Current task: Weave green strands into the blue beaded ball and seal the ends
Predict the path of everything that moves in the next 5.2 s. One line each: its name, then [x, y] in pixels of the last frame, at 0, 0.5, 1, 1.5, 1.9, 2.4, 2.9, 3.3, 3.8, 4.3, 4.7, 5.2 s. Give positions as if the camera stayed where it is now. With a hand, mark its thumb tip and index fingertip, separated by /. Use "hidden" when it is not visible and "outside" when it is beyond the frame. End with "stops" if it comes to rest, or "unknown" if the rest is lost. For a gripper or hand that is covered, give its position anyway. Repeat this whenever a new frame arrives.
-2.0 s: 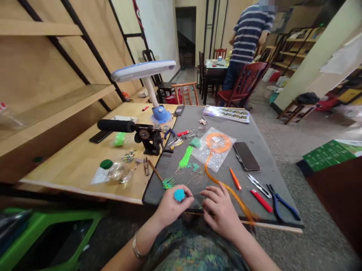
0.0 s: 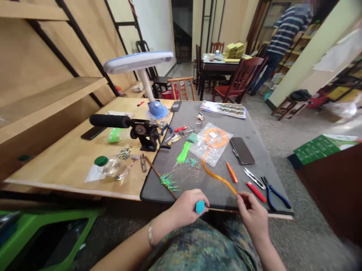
blue beaded ball: [200, 207] [212, 222] [214, 219] [177, 159] [182, 151] [175, 208] [162, 205] [159, 199] [153, 193] [154, 192] [161, 184] [163, 180]
brown stick with green beaded strands: [162, 180] [162, 180] [162, 180] [162, 180] [162, 180] [164, 182] [160, 182] [152, 183] [153, 183] [159, 184] [165, 175] [168, 172]
clear bag with orange cord coil: [213, 142] [213, 142] [213, 142] [213, 142] [213, 142] [213, 142] [213, 142] [213, 142] [213, 142] [214, 140] [212, 134] [210, 129]
left hand: [206, 208]/[208, 208] [215, 215]/[215, 216] [213, 213]/[216, 215] [185, 160]/[185, 163] [185, 151]/[186, 153] [177, 207]/[183, 204] [170, 199]/[178, 193] [162, 190]/[169, 185] [153, 185]/[161, 181] [153, 185]/[163, 181] [160, 179]/[168, 176] [159, 178]/[170, 173]
right hand: [237, 196]/[237, 196] [243, 213]/[240, 213] [242, 211]/[239, 211] [226, 205]/[223, 203] [222, 206]/[220, 204] [182, 206]/[182, 214] [181, 206]/[185, 215] [181, 207]/[183, 215] [180, 207]/[181, 212] [208, 153]/[206, 148] [210, 146]/[208, 142] [210, 142]/[206, 138]

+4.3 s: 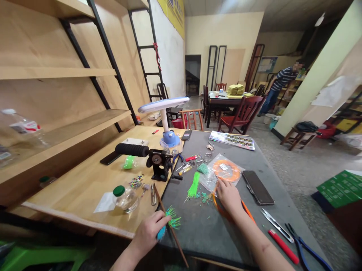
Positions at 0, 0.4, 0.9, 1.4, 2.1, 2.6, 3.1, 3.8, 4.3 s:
blue beaded ball: [161, 233] [169, 223] [171, 218] [172, 219] [196, 182] [192, 173] [209, 211] [211, 213] [217, 216]
brown stick with green beaded strands: [170, 223] [177, 212] [180, 208] [180, 210] [183, 211] stops
clear bag with orange cord coil: [225, 172] [222, 165] [220, 161] [219, 161] [220, 164] stops
red lighter: [283, 246] [283, 246] [283, 246] [283, 246] [283, 246] [283, 246] [283, 246] [275, 237] [259, 227]
thin green strand: hidden hidden hidden hidden hidden hidden [222, 217] [223, 216] [231, 221]
left hand: [160, 223]/[171, 219] [168, 215]/[177, 212] [168, 214]/[179, 209] [169, 218]/[181, 210] [195, 184]/[194, 184] [200, 178]/[198, 181] [225, 217]/[219, 222] [227, 216]/[223, 220] [235, 219]/[230, 226]
right hand: [219, 186]/[217, 181] [221, 179]/[218, 174] [220, 174]/[216, 169] [220, 176]/[216, 172] [219, 222]/[214, 222] [224, 230]/[219, 231] [223, 206]/[222, 214] [268, 232]/[267, 231] [253, 223]/[249, 228]

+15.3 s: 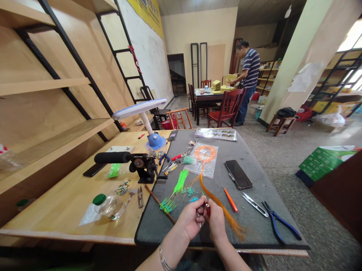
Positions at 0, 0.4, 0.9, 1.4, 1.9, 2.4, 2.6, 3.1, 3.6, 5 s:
blue beaded ball: [194, 200] [194, 199] [193, 199] [192, 200] [193, 206] [193, 208] [193, 207] [192, 207] [192, 205] [192, 204]
red lighter: [208, 210] [208, 210] [208, 210] [207, 210] [213, 216] [213, 215] [214, 214] [214, 213] [210, 213] [235, 215]
right hand: [208, 199]/[204, 210] [208, 199]/[204, 210] [209, 198]/[204, 210] [209, 203]/[206, 215] [203, 212]/[206, 207] [204, 209]/[205, 208] [206, 208]/[206, 209] [206, 208]/[206, 209] [211, 207]/[207, 215] [226, 208]/[226, 209]

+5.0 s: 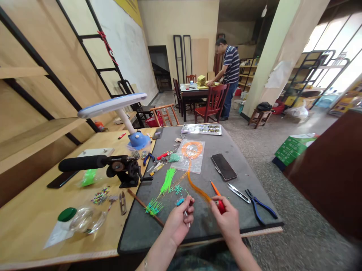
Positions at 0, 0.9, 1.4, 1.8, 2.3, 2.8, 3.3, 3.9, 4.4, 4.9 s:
blue beaded ball: [180, 202] [186, 204] stops
red lighter: [221, 206] [217, 214] [210, 213] stops
thin green strand: [188, 194] [194, 198] stops
left hand: [190, 197]/[190, 199] [198, 200]/[197, 206] stops
right hand: [213, 201]/[213, 202] [209, 209]/[209, 213] [200, 210]/[201, 216] stops

